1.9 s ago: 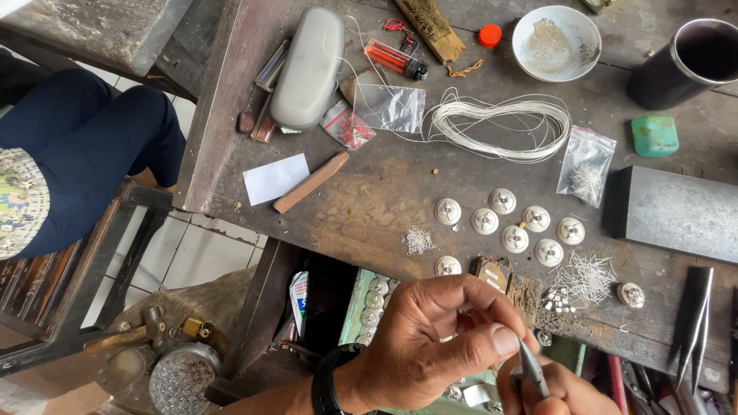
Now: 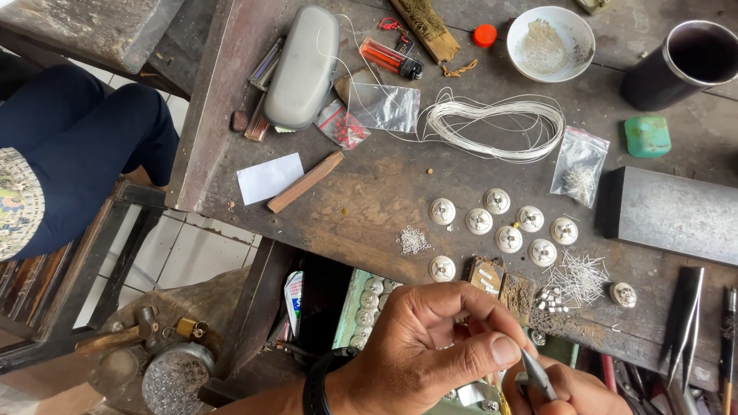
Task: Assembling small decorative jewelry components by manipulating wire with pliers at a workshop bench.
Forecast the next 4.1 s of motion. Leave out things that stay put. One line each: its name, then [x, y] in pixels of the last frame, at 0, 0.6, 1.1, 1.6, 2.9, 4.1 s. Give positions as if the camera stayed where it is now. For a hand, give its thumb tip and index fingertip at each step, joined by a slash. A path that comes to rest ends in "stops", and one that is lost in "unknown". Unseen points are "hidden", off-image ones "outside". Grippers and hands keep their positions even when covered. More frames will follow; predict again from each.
small steel pliers: [537, 378] [536, 365] [537, 370] [538, 376] [538, 373] [555, 378]
left hand: [512, 345]/[517, 342] [508, 343]/[513, 337] [508, 343]/[514, 341] [514, 341]/[523, 342] [509, 336]/[518, 338] [517, 343]/[534, 337]
right hand: [546, 393]/outside [524, 378]/[541, 366] unknown

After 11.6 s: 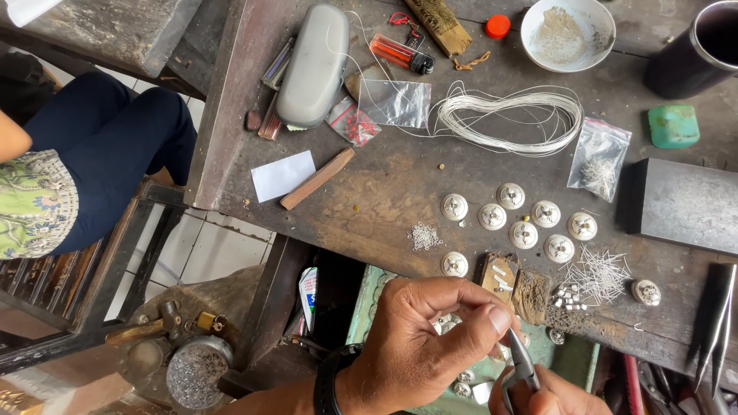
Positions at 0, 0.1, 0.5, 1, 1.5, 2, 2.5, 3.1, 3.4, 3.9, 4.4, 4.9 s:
small steel pliers: hidden [523, 364] [524, 355] [525, 354] [528, 355] [529, 359] [539, 359] [541, 357] [544, 358] [538, 357] [540, 355] [527, 353]
short silver wire piece: [510, 329] [507, 327] [505, 319] [506, 319] [507, 321] [507, 326] [518, 321] [520, 316] [520, 318] [515, 320] [515, 317] hidden
left hand: [500, 313]/[505, 328] [499, 312]/[509, 328] [500, 307]/[508, 319] [498, 307]/[507, 319] [502, 304]/[510, 318] [501, 309]/[508, 323] [509, 318]/[512, 325] [510, 326]/[512, 328] [514, 328]/[516, 328] [512, 325]/[508, 322] [516, 327]/[521, 310] [457, 254]/[457, 265]

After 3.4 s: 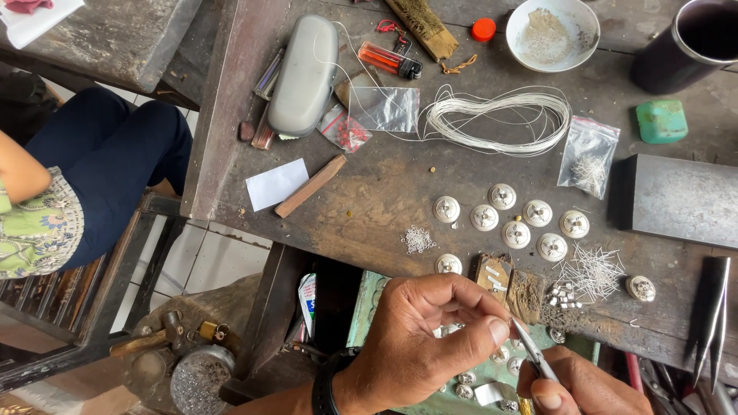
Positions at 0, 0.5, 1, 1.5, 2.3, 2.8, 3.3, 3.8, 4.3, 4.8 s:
small steel pliers: [536, 356] [532, 355] [535, 354] [523, 352] [502, 374] [493, 401] outside [632, 367] [670, 376] [652, 373]
left hand: [503, 327]/[505, 327] [500, 324]/[497, 321] [503, 326]/[510, 309] [444, 256]/[444, 266] [408, 245]/[417, 244] [429, 271]/[445, 266] [536, 379]/[550, 377] [560, 396]/[586, 402] [562, 389]/[577, 389] [552, 388]/[576, 392]
right hand: [539, 377]/[519, 405] [536, 372]/[524, 385] [546, 365]/[535, 372] [525, 377]/[531, 366] [500, 395]/[513, 389] outside/[509, 414] [679, 370]/outside [625, 366]/[634, 335] [655, 365]/[672, 395] [637, 371]/[654, 391]

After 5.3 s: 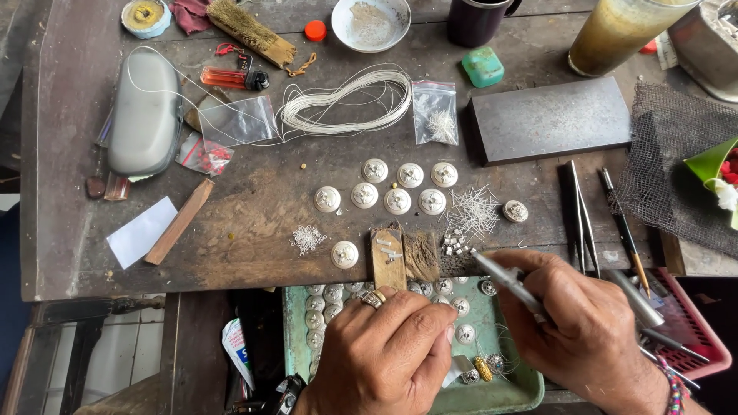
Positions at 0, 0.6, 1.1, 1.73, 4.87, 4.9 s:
small steel pliers: [512, 286] [507, 288] [476, 308] [516, 303] [452, 333] [447, 332]
left hand: [439, 321]/[453, 314] [440, 322]/[454, 316] [444, 320]/[449, 322] [437, 297]/[437, 292] [361, 292]/[372, 293] [360, 292]/[370, 293]
right hand: [511, 282]/[528, 298] [511, 281]/[539, 306] [492, 309]/[493, 296] [473, 285]/[499, 300] [437, 347]/[457, 379] [434, 348]/[456, 378]

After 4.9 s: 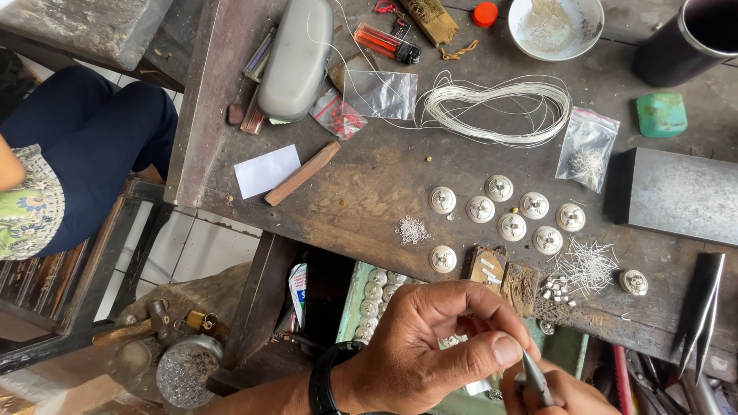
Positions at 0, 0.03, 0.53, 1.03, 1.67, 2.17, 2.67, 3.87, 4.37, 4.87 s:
small steel pliers: [535, 378] [536, 379] [539, 376] [543, 379] [543, 370] [543, 373] [545, 381] [544, 372] [554, 391] [562, 395]
left hand: [514, 344]/[518, 345] [515, 345]/[517, 346] [513, 341]/[519, 342] [517, 350]/[523, 344] [513, 344]/[521, 341] [513, 344]/[519, 345] [520, 350]/[525, 347] [516, 344]/[529, 343] [524, 359]/[528, 357] [521, 363]/[542, 361]
right hand: [517, 385]/outside [524, 392]/outside [536, 387]/[519, 409] [562, 407]/outside [532, 379]/[543, 376] [547, 382]/[519, 392] [564, 407]/outside [550, 376]/[532, 410] outside/[551, 410] [572, 406]/outside

